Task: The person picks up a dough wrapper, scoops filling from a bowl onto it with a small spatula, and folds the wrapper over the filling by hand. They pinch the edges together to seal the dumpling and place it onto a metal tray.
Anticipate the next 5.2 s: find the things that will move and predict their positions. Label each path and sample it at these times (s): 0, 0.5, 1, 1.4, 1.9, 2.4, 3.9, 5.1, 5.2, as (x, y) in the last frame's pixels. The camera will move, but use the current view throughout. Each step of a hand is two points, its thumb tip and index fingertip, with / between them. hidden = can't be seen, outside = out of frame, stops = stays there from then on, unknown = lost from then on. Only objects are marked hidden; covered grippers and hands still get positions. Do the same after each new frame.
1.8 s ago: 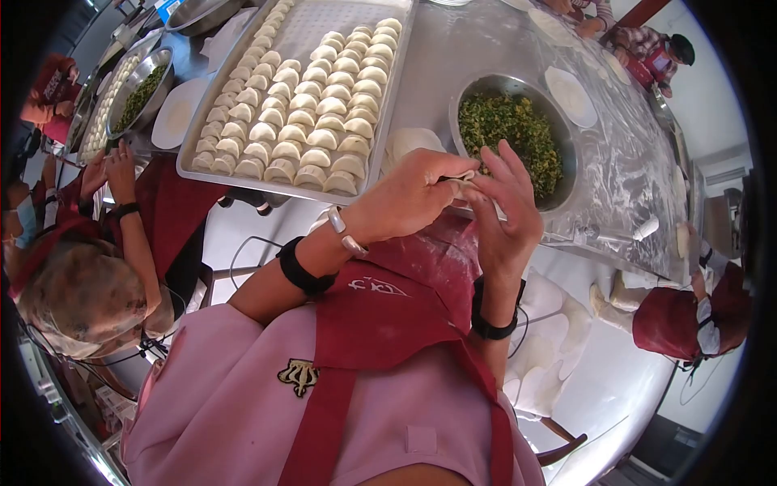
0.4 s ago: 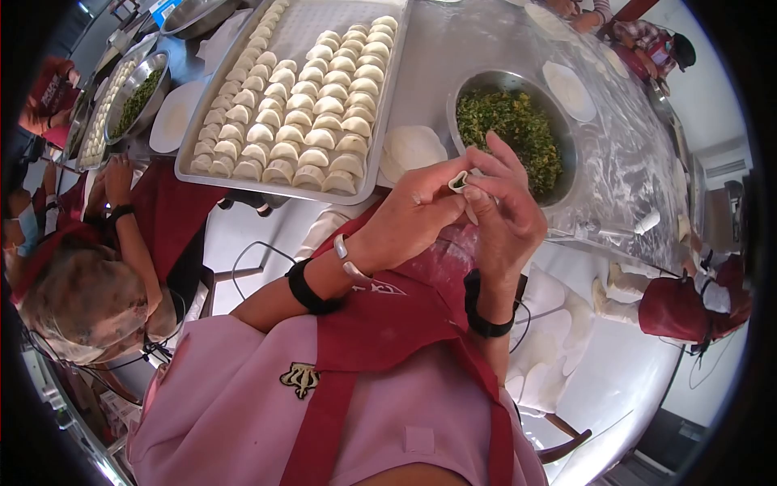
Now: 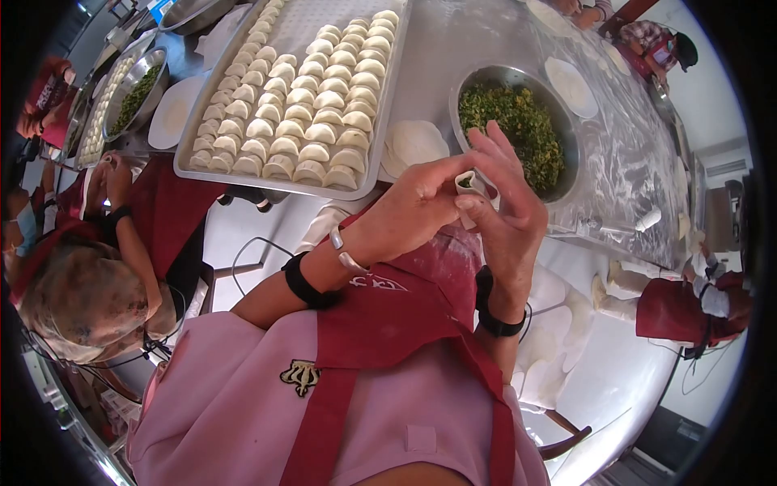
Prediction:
white dumpling with green filling: (471, 190) (470, 191) (465, 200) (461, 209) (461, 182) (462, 182) (448, 218) (450, 221) (455, 222)
left hand: (471, 201)/(490, 165) (468, 195)/(480, 150) (460, 214)/(490, 180) (464, 208)/(481, 179) (466, 197)/(476, 165) (442, 163)/(474, 150) (449, 165)/(487, 189) (449, 165)/(479, 198) (449, 165)/(480, 198)
right hand: (460, 189)/(471, 173) (467, 184)/(475, 167) (452, 197)/(463, 171) (450, 196)/(461, 177) (464, 178)/(470, 150) (476, 170)/(474, 140) (454, 222)/(454, 202) (445, 198)/(448, 185) (446, 200)/(449, 182)

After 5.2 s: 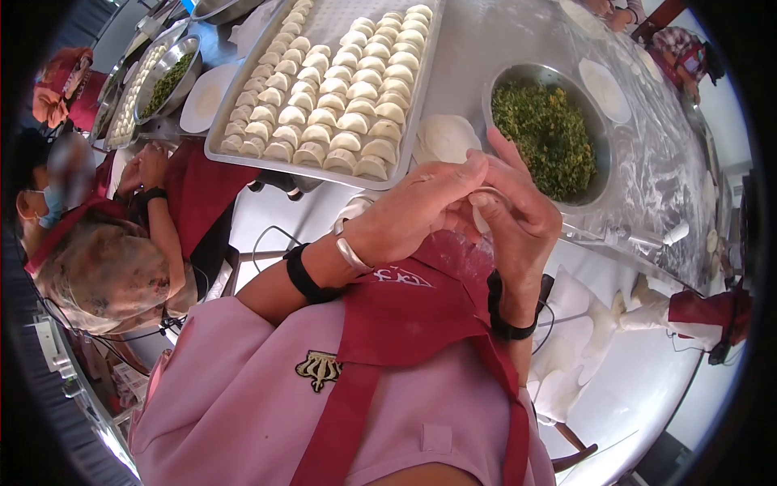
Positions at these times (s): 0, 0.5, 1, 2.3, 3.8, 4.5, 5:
white dumpling with green filling: (481, 211) (489, 186) (504, 129) (400, 9) stops
dough wrapper folded into dumpling: hidden hidden hidden (457, 123) (469, 162) (493, 188) (467, 186)
left hand: (478, 155)/(509, 192) (494, 139)/(526, 158) (518, 136)/(524, 123) (397, 4)/(401, 2) (469, 144)/(463, 141) (471, 179)/(480, 161) (472, 186)/(486, 176)
right hand: (474, 192)/(478, 173) (495, 175)/(497, 148) (547, 158)/(545, 114) (555, 195)/(548, 178) (508, 241)/(510, 227) (503, 194)/(491, 174) (579, 217)/(589, 199)

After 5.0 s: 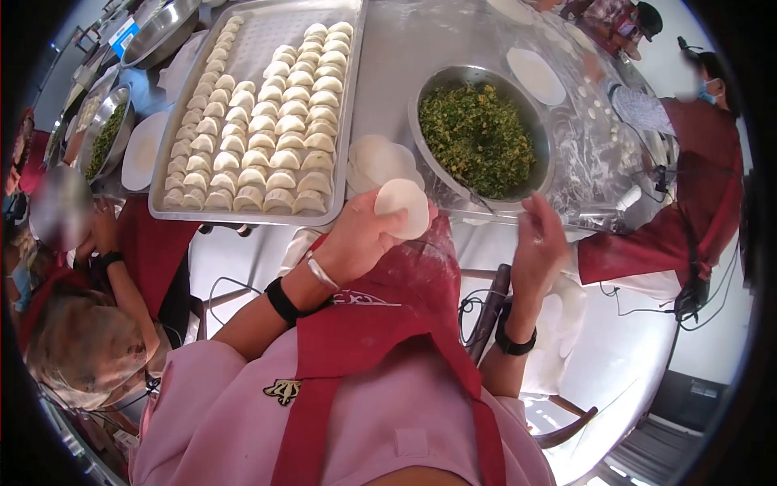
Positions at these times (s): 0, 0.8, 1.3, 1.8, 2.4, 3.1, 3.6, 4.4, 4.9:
dough wrapper folded into dumpling: (402, 209) (414, 165) (416, 161) (418, 132) (437, 130) (438, 150) (433, 149) (440, 162) (442, 177)
small metal spatula: (480, 200) (528, 159) (493, 143) (493, 136) (478, 160) (489, 161) (486, 167) (473, 199) hidden
left hand: (407, 210)/(420, 195) (414, 155)/(430, 150) (414, 145)/(430, 144) (408, 109)/(429, 109) (423, 95)/(449, 97) (420, 115)/(449, 123) (418, 114)/(447, 123) (421, 126)/(452, 137) (457, 192)/(465, 157)
right hand: (520, 216)/(528, 197) (530, 150)/(531, 145) (504, 137)/(500, 136) (514, 141)/(506, 137) (493, 173)/(493, 161) (528, 167)/(518, 160) (525, 171)/(515, 164) (468, 204)/(478, 178) (465, 182)/(470, 162)

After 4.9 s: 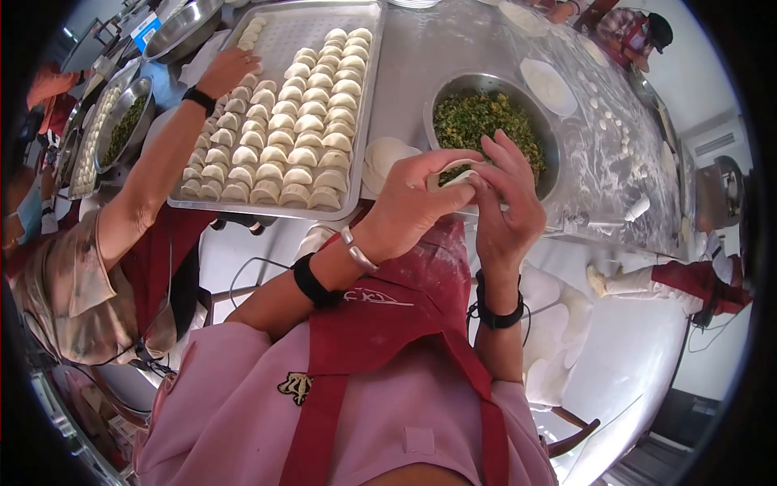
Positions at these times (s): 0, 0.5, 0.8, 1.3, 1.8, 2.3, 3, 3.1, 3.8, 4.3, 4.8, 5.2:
dough wrapper folded into dumpling: (454, 175) (450, 171) (449, 171) (448, 173) (456, 153) (458, 164) (454, 174) (454, 176) (447, 194) (461, 191) (461, 193) (454, 198)
left hand: (468, 189)/(477, 157) (457, 185)/(460, 145) (457, 188)/(461, 150) (455, 185)/(463, 151) (455, 163)/(460, 132) (462, 180)/(466, 148) (456, 184)/(462, 152) (455, 185)/(464, 156) (445, 201)/(464, 179) (457, 206)/(468, 163) (452, 204)/(463, 166) (453, 207)/(467, 172)
right hand: (476, 180)/(481, 161) (472, 187)/(481, 168) (471, 184)/(479, 162) (464, 182)/(464, 164) (474, 173)/(492, 147) (473, 172)/(479, 161) (462, 182)/(473, 163) (462, 184)/(473, 169) (447, 200)/(461, 182) (469, 192)/(475, 173) (465, 193)/(474, 178) (449, 199)/(458, 181)

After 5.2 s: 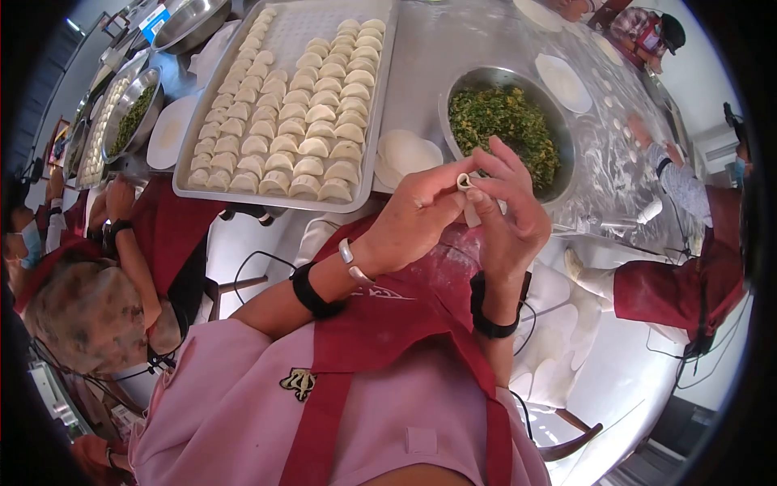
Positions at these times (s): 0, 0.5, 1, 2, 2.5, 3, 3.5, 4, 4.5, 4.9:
dough wrapper folded into dumpling: (470, 192) (473, 220) (466, 196) (466, 194) (467, 200) (461, 209) (454, 230) (488, 218) (488, 234) (459, 228)
left hand: (469, 201)/(483, 166) (478, 212)/(493, 181) (469, 208)/(483, 179) (447, 175)/(477, 162) (450, 179)/(485, 165) (448, 173)/(483, 180) (452, 176)/(492, 199) (487, 230)/(500, 193) (486, 239)/(504, 209) (459, 225)/(479, 209)
right hand: (465, 193)/(475, 174) (459, 208)/(466, 177) (462, 200)/(470, 173) (468, 181)/(480, 146) (481, 190)/(487, 177) (471, 200)/(476, 181) (458, 231)/(462, 217) (492, 211)/(500, 201) (492, 221)/(501, 211) (459, 209)/(465, 197)

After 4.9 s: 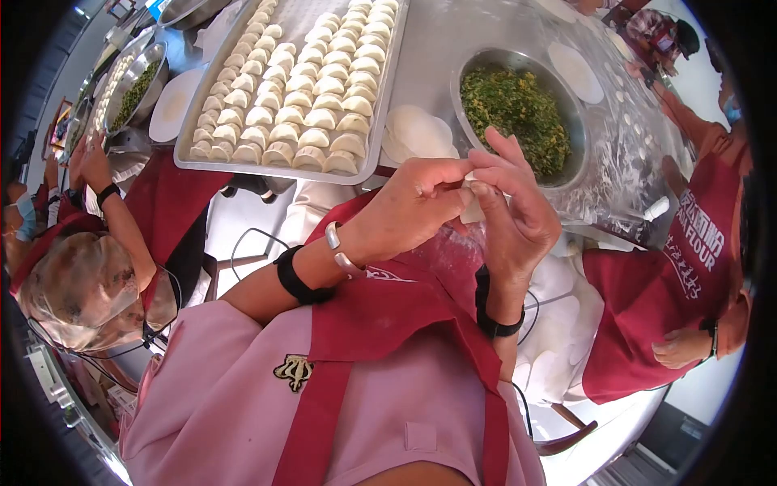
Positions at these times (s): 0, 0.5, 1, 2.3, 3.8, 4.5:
dough wrapper folded into dumpling: (471, 200) (450, 200) (443, 171) hidden (341, 10) hidden
left hand: (471, 197)/(492, 182) (451, 194)/(470, 189) (455, 188)/(473, 155) (449, 140)/(479, 137) (334, 7)/(347, 4) outside
right hand: (471, 180)/(479, 167) (446, 177)/(447, 167) (443, 173)/(449, 150) (454, 154)/(473, 115) (457, 192)/(456, 191) (447, 172)/(455, 149)

